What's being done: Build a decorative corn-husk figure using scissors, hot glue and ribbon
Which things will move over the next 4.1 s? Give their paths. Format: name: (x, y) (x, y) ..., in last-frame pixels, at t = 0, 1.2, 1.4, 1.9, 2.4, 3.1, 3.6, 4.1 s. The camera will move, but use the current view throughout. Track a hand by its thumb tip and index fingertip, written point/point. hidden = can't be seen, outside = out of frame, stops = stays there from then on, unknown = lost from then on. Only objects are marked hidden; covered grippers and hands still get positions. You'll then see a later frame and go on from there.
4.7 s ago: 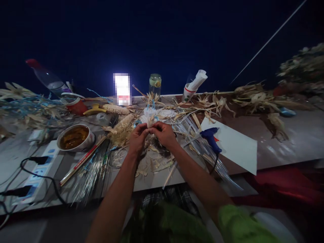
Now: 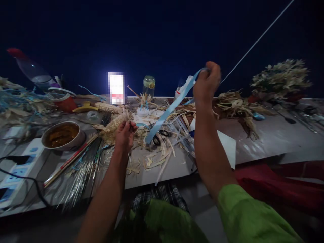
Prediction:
pale corn-husk flower tuft: (127, 117) (136, 116) (137, 117) (141, 118) (141, 118) (140, 120) (143, 120) (142, 119)
light blue ribbon: (170, 110) (169, 126) (169, 126) (170, 126) (169, 126) (168, 127) (166, 128) (165, 128)
left hand: (131, 123)/(129, 124) (138, 126)/(135, 124) (139, 126)/(136, 125) (141, 127)/(138, 121) (137, 125)/(136, 122) (136, 127)/(138, 126) (140, 127)/(140, 124) (142, 128)/(140, 125)
right hand: (171, 75)/(168, 71) (142, 122)/(141, 121) (141, 123)/(139, 122) (143, 126)/(141, 125) (142, 125)/(142, 126) (139, 124)/(140, 126) (142, 123)/(143, 126) (143, 125)/(143, 129)

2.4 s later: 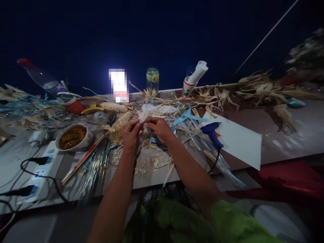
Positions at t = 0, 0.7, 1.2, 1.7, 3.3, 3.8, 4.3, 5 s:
pale corn-husk flower tuft: (143, 117) (143, 118) (146, 118) (146, 117) (137, 118) (137, 118) (135, 117) (134, 116)
blue hot glue gun: (212, 132) (212, 132) (212, 132) (212, 132) (211, 131) (231, 129) (158, 127) (153, 127)
left hand: (140, 124)/(139, 121) (140, 126)/(142, 125) (144, 126)/(144, 123) (146, 126)/(144, 123) (140, 123)/(137, 128) (140, 124)/(138, 127) (138, 123)/(136, 127) (137, 123)/(134, 127)
right hand: (144, 124)/(145, 125) (141, 123)/(143, 125) (146, 121)/(147, 125) (147, 124)/(148, 128) (207, 133)/(216, 131) (228, 125)/(225, 123) (159, 134)/(158, 129) (153, 136)/(154, 131)

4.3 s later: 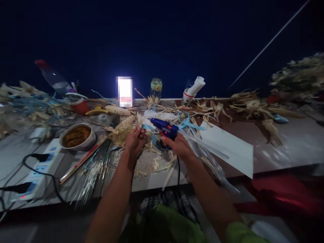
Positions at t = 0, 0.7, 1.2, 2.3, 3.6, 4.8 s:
light blue ribbon: (181, 126) (176, 128) stops
blue hot glue gun: (166, 128) (159, 131) (158, 132) (158, 133) (158, 133) (162, 131)
right hand: (162, 137)/(160, 133) (156, 139)/(157, 135) (156, 140)/(156, 134) (156, 140)/(156, 135) (156, 140)/(156, 132) (158, 139)/(158, 130)

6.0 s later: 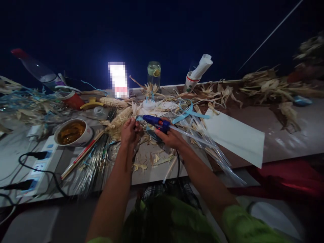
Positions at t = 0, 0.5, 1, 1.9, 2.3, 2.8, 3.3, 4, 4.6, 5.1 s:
pale corn-husk flower tuft: (136, 111) (135, 110) (136, 111) (146, 113) (147, 115) (147, 115) (148, 114) (146, 111) (147, 111) (149, 111)
blue hot glue gun: (158, 124) (163, 120) (213, 124) (213, 130) stops
left hand: (137, 117)/(135, 123) (136, 117)/(133, 123) (138, 119)/(135, 121) (144, 122)/(142, 116) (147, 124)/(143, 115) (145, 121)/(144, 120) (145, 123)/(146, 118) (144, 122)/(142, 117) (145, 120)/(140, 115) (148, 122)/(146, 118)
right hand: (156, 131)/(155, 122) (160, 128)/(161, 121) (210, 132)/(215, 125) (146, 122)/(146, 122) (147, 116)/(149, 121) (145, 120)/(147, 123) (146, 122)/(148, 125) (148, 117)/(150, 122) (145, 120)/(148, 122) (149, 118)/(151, 120)

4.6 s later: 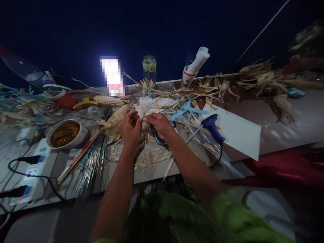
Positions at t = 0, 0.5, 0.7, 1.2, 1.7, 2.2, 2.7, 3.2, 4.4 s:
pale corn-husk flower tuft: (144, 109) (146, 108) (146, 108) (142, 113) (138, 113) (138, 113) (139, 113) (140, 115) (135, 115)
left hand: (142, 118)/(137, 113) (145, 120)/(144, 115) (141, 117)/(141, 114) (144, 120)/(142, 117) (145, 120)/(143, 119) (144, 122)/(142, 117) (143, 123)/(142, 119) (144, 121)/(140, 122) (144, 124)/(143, 123)

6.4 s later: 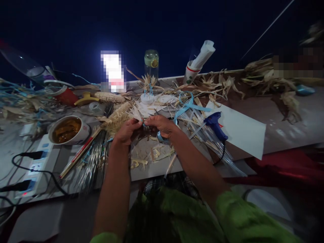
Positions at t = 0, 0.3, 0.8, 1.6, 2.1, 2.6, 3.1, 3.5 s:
pale corn-husk flower tuft: (137, 115) (139, 116) (143, 113) (143, 111) (137, 114) (139, 115) (140, 111) (140, 112)

